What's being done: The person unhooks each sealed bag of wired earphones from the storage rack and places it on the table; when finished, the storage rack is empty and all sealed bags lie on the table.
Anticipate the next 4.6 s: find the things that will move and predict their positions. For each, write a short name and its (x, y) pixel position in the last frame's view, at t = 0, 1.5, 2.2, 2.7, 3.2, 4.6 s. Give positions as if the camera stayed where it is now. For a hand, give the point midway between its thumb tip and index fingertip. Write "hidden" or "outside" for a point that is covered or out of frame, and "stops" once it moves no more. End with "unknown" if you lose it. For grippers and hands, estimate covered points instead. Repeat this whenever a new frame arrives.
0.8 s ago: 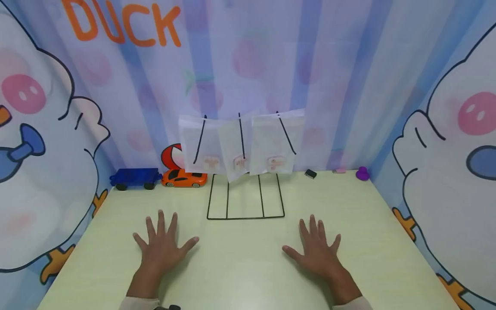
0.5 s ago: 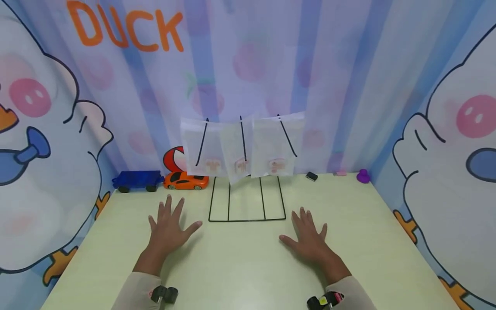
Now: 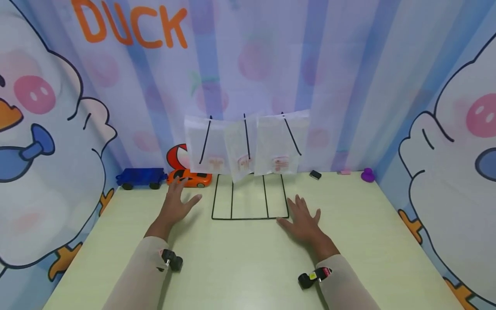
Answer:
sealed white bag of pink earphones: (208, 146) (206, 152) (209, 154) (208, 159) (205, 170) (201, 193)
left hand: (198, 183) (214, 172) (214, 176) (211, 180) (206, 190) (201, 217)

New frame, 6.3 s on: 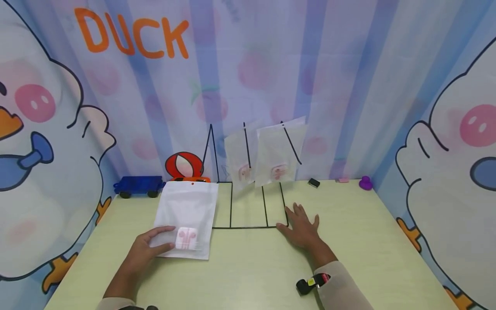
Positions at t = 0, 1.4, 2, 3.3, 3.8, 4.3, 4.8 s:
sealed white bag of pink earphones: (186, 217) (181, 226) (180, 226) (173, 229) stops
left hand: (180, 230) (179, 231) (175, 233) (197, 214) (216, 203) (232, 193) (240, 185)

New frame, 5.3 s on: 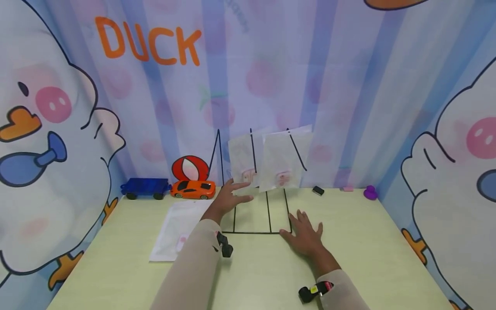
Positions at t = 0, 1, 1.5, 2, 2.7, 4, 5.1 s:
sealed white bag of pink earphones: (246, 163) (247, 167) (247, 170) (247, 175) (245, 184) (250, 208) (254, 215)
left hand: (251, 187) (251, 188) (247, 191) (245, 196) (241, 205) (241, 231) (241, 237)

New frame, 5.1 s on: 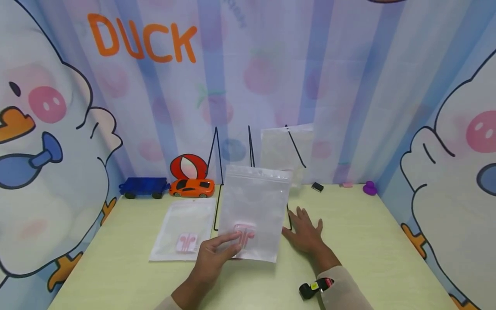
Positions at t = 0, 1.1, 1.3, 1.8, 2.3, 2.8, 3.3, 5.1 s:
sealed white bag of pink earphones: (253, 213) (211, 222) (198, 221) (175, 219) (157, 217) (146, 219) (135, 222) (134, 229)
left hand: (241, 235) (197, 231) (187, 227) (167, 224) (150, 223) (141, 226) (128, 227) (131, 234)

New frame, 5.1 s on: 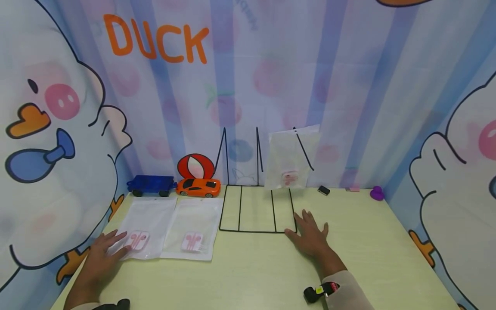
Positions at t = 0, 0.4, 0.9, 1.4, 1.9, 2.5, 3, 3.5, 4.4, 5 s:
left hand: (137, 231) (137, 231) (160, 224) (196, 219) (224, 215) (243, 214) (251, 216) stops

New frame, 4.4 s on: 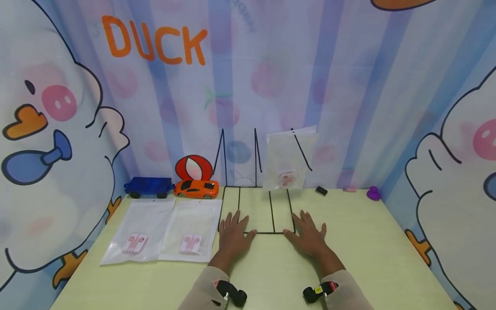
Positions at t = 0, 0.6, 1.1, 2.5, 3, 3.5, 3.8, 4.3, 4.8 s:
sealed white bag of pink earphones: (289, 161) (289, 161) (289, 161) (289, 162) (289, 164) (290, 168) (291, 171) (295, 177) (299, 182)
right hand: (285, 217) (287, 210) (290, 198) (285, 187) (284, 186) (285, 190) (288, 194) (291, 199) (296, 206)

